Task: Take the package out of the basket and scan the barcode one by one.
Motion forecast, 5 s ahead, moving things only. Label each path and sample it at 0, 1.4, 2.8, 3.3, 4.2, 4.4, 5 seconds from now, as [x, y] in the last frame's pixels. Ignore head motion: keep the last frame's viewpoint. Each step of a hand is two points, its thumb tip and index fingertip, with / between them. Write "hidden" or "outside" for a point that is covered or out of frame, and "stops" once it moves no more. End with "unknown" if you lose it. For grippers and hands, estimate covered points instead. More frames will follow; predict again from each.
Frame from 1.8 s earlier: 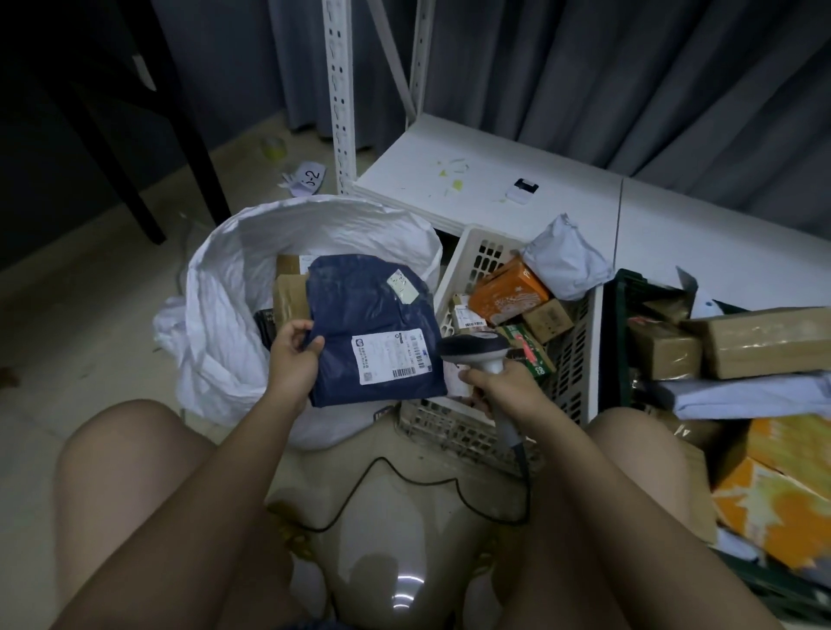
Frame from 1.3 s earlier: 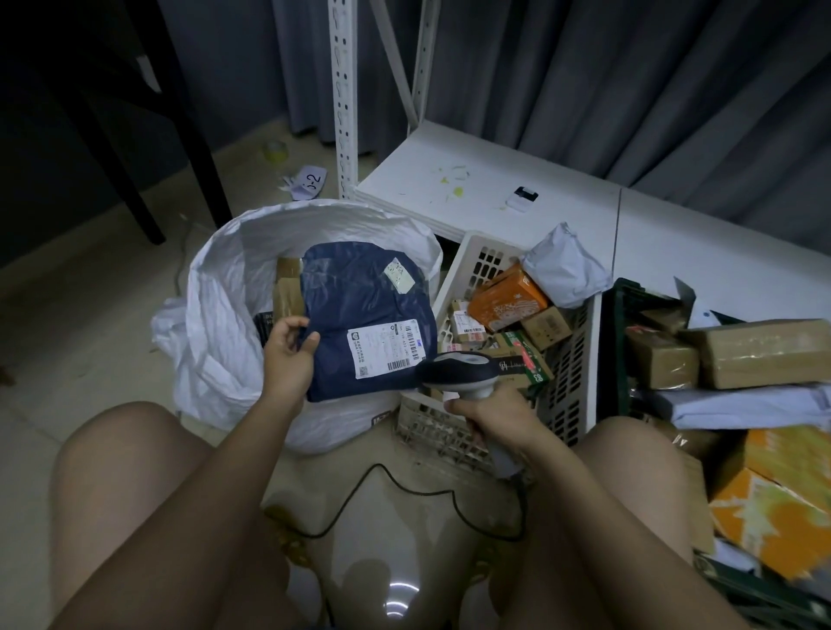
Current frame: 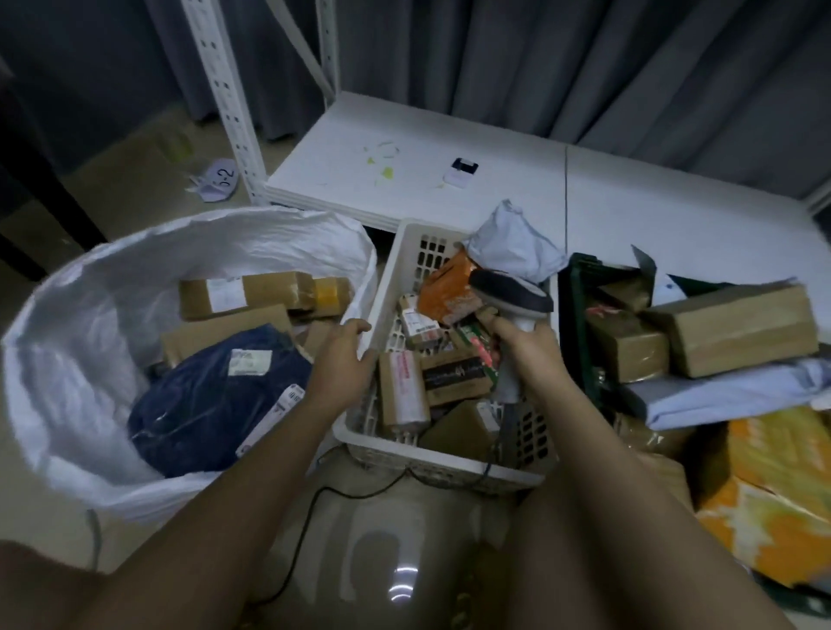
handheld barcode scanner: [514, 316] [496, 315] [404, 403] [376, 449] [373, 449] [381, 410] [358, 339]
small brown box with black tape: [454, 374] [401, 342] [326, 413] [283, 369] [276, 359] [220, 333] [177, 307]
left hand: [370, 345]/[367, 323] [414, 354]/[365, 305] [287, 477]/[247, 405] [251, 435]/[193, 369] [240, 429]/[179, 365] [201, 394]/[123, 343] [178, 327]/[193, 284]
right hand: [488, 320]/[499, 327] [471, 331]/[480, 334] [372, 415]/[384, 399] [344, 475]/[358, 454] [337, 473]/[354, 483] [344, 429]/[362, 429] [330, 351]/[342, 358]

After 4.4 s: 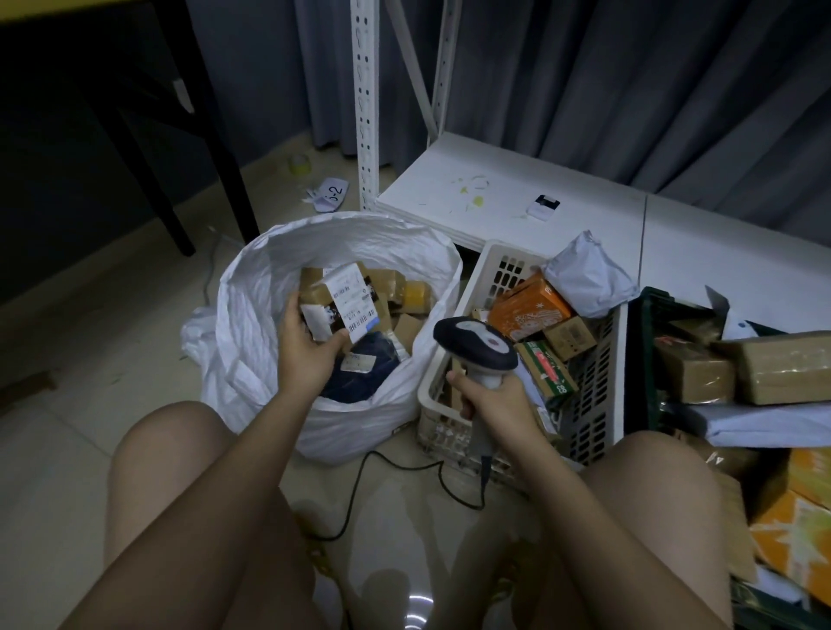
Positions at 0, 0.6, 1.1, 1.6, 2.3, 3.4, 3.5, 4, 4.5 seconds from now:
handheld barcode scanner: [480, 366] [463, 316] [578, 290] [672, 307] [666, 314] [492, 386] [506, 385] [496, 398] [480, 357]
small brown box with black tape: [340, 307] [302, 286] [297, 292] stops
light gray plastic mailer: [590, 275] [590, 275] [590, 275] [601, 276] [586, 287] [439, 401] [444, 407] [440, 424] [440, 422]
left hand: [345, 335]/[303, 289] [322, 292]/[336, 263] [451, 286]/[450, 272] [604, 272]/[599, 262] [570, 258]/[567, 265] [420, 393]/[393, 386] [416, 399]/[390, 388] [417, 413]/[397, 379] [435, 378]/[434, 377]
right hand: [451, 375]/[463, 379] [440, 321]/[448, 329] [552, 297]/[563, 309] [652, 291]/[650, 306] [642, 298]/[637, 313] [472, 402]/[482, 394] [487, 400]/[495, 394] [476, 417]/[491, 401] [469, 384]/[472, 353]

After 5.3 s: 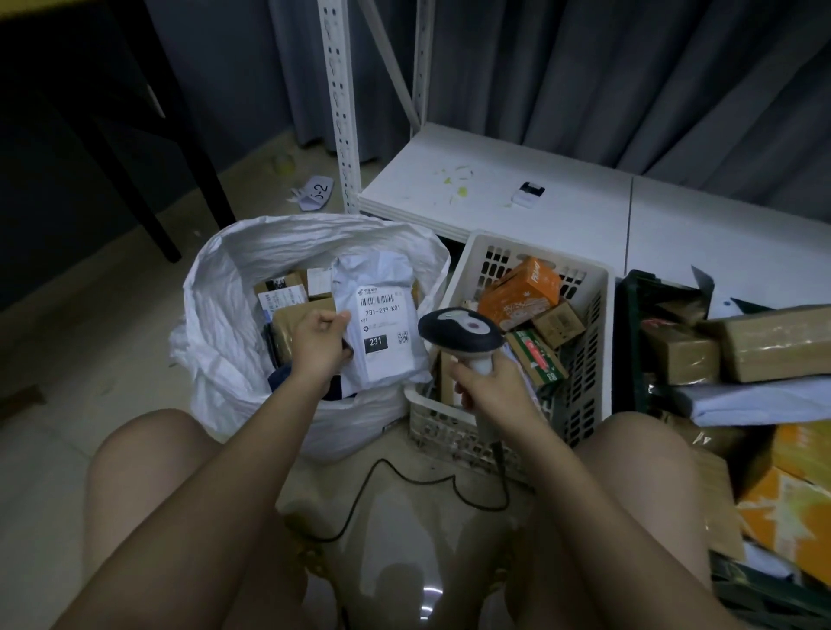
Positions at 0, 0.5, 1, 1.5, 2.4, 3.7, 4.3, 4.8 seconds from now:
handheld barcode scanner: [470, 355] [463, 357] [460, 329] [428, 299] [664, 269] [595, 282] [596, 272] [543, 240]
light gray plastic mailer: [379, 321] [372, 313] [327, 283] [326, 264] [308, 295] stops
orange cardboard box: [519, 294] [519, 294] [519, 294] [519, 294] [526, 296] [492, 301] [479, 290] [434, 285]
left hand: [343, 309]/[338, 324] [338, 306]/[335, 321] [285, 274]/[284, 288] [292, 268]/[298, 266] [520, 294]/[515, 282] [525, 273]/[517, 267] [517, 253]/[478, 246] [464, 317]/[421, 229]
right hand: [448, 362]/[454, 359] [431, 368]/[445, 384] [429, 339]/[439, 357] [405, 311]/[415, 319] [613, 267]/[623, 275] [575, 280]/[580, 285] [572, 275]/[580, 277] [512, 237]/[518, 246]

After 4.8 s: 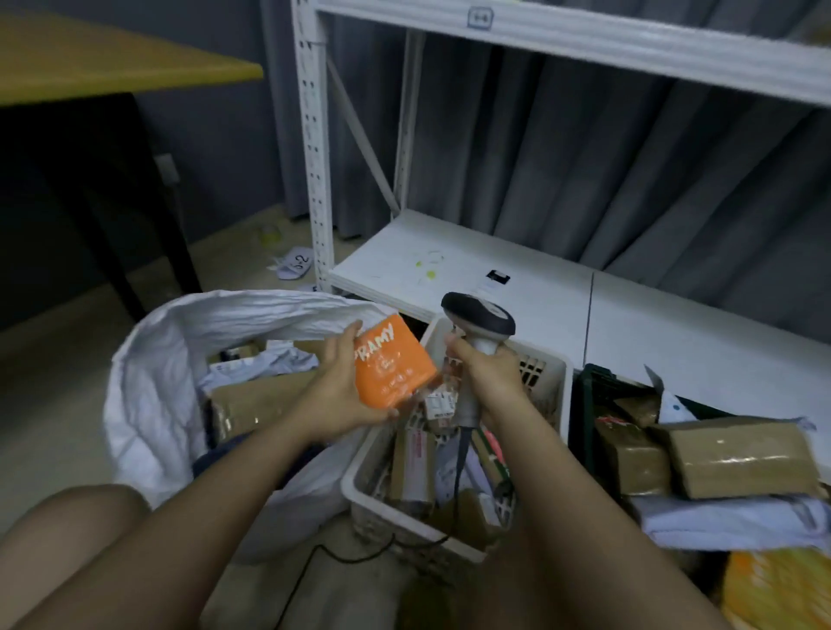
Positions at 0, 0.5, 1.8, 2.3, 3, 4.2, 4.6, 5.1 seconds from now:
handheld barcode scanner: [478, 339] [428, 477] [424, 456] [424, 431] [410, 404] [373, 381] [385, 362] [405, 357]
orange cardboard box: [395, 364] [383, 459] [363, 450] [364, 484] [338, 399] [294, 359] [264, 321] [344, 356]
left hand: [397, 413]/[362, 319] [367, 516]/[364, 456] [333, 475]/[317, 429] [340, 452]/[334, 432] [299, 399]/[283, 355] [264, 343]/[246, 296] [251, 314]/[218, 279] [348, 378]/[341, 337]
right hand: [448, 334]/[454, 343] [381, 476]/[402, 471] [387, 465]/[401, 452] [388, 443]/[416, 425] [380, 412]/[400, 394] [351, 404]/[360, 395] [364, 374]/[371, 376] [387, 366]/[393, 368]

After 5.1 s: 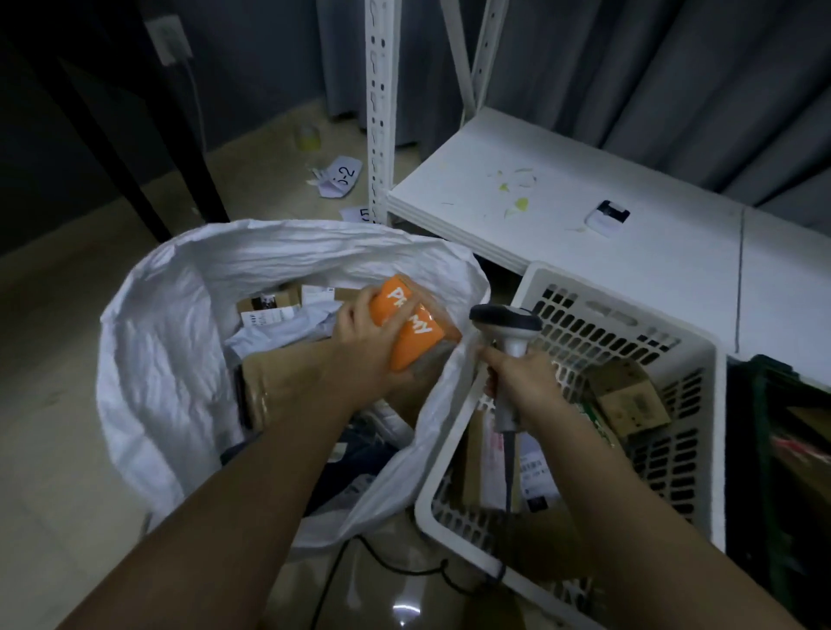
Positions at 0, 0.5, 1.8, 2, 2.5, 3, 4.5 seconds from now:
handheld barcode scanner: [509, 342] [549, 352] [635, 443] [668, 445] [662, 344] [514, 338] [461, 355]
orange cardboard box: [413, 325] [430, 360] [417, 378] stops
flat brown box with red-printed tape: [488, 462] [488, 462] [506, 446] [566, 431] [508, 366] [361, 346] [284, 348]
left hand: [426, 370]/[414, 303] [413, 377]/[401, 349] [525, 472]/[498, 402] [578, 451]/[534, 368] [485, 387]/[407, 271] [348, 410]/[280, 287] [304, 410]/[313, 338]
right hand: [481, 352]/[490, 356] [511, 364]/[523, 375] [607, 443]/[617, 466] [633, 439]/[646, 459] [595, 339]/[593, 336] [469, 335]/[489, 315] [416, 364]/[434, 368]

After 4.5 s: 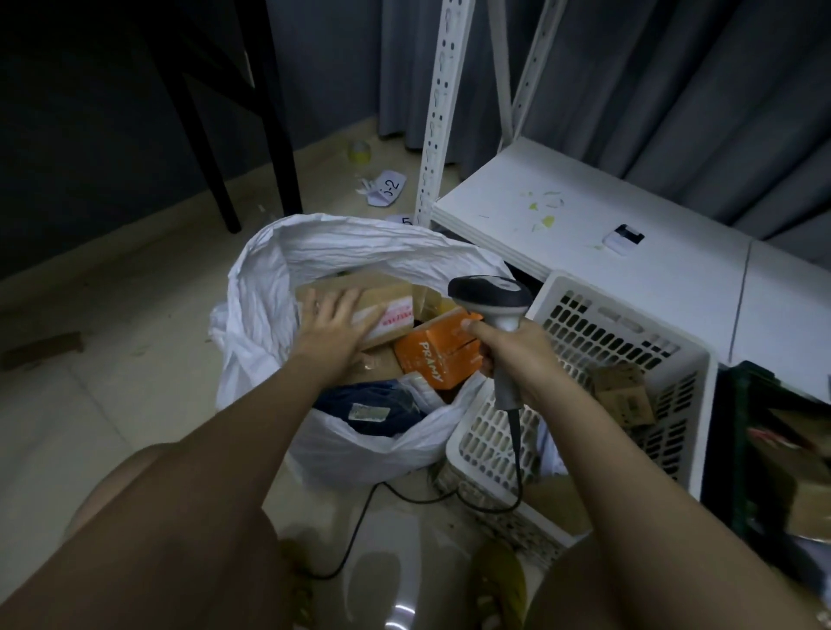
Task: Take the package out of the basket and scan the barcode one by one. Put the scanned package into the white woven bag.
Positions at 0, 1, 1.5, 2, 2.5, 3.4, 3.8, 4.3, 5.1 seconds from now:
handheld barcode scanner: [497, 317] [518, 331] [519, 339] [530, 347] [564, 357] [491, 317] [469, 314] [481, 190] [542, 220]
navy blue plastic mailer: [369, 407] [369, 407] [369, 407] [369, 407] [369, 407] [369, 407] [369, 407] [247, 412] [271, 445]
small brown box with black tape: [324, 288] [324, 288] [324, 288] [324, 288] [324, 288] [324, 288] [324, 288] [322, 257] [325, 290]
light gray plastic mailer: [336, 309] [336, 309] [336, 309] [336, 309] [336, 309] [336, 309] [336, 309] [307, 284] [305, 305]
orange cardboard box: [441, 348] [441, 348] [441, 348] [441, 348] [441, 348] [441, 348] [441, 348] [359, 334] [340, 350]
flat brown box with red-printed tape: [360, 309] [371, 342] [371, 342] [371, 342] [371, 342] [371, 342] [371, 342] [242, 351] [257, 340]
white woven bag: [357, 348] [373, 351] [376, 351] [383, 358] [353, 344] [327, 343] [339, 370] [338, 316] [349, 323]
left hand: [367, 359]/[379, 305] [261, 294]/[231, 271] [291, 271]/[289, 271] [371, 307]/[364, 283] [505, 370]/[489, 359] [461, 366]/[459, 369] [285, 289]/[244, 247] [214, 148]/[242, 165] [128, 106]/[157, 135]
right hand: [464, 321]/[477, 325] [499, 348]/[510, 346] [498, 356]/[513, 347] [500, 353]/[515, 356] [532, 367]/[545, 368] [456, 321]/[478, 327] [446, 331]/[462, 321] [453, 213]/[472, 200] [496, 241]/[524, 232]

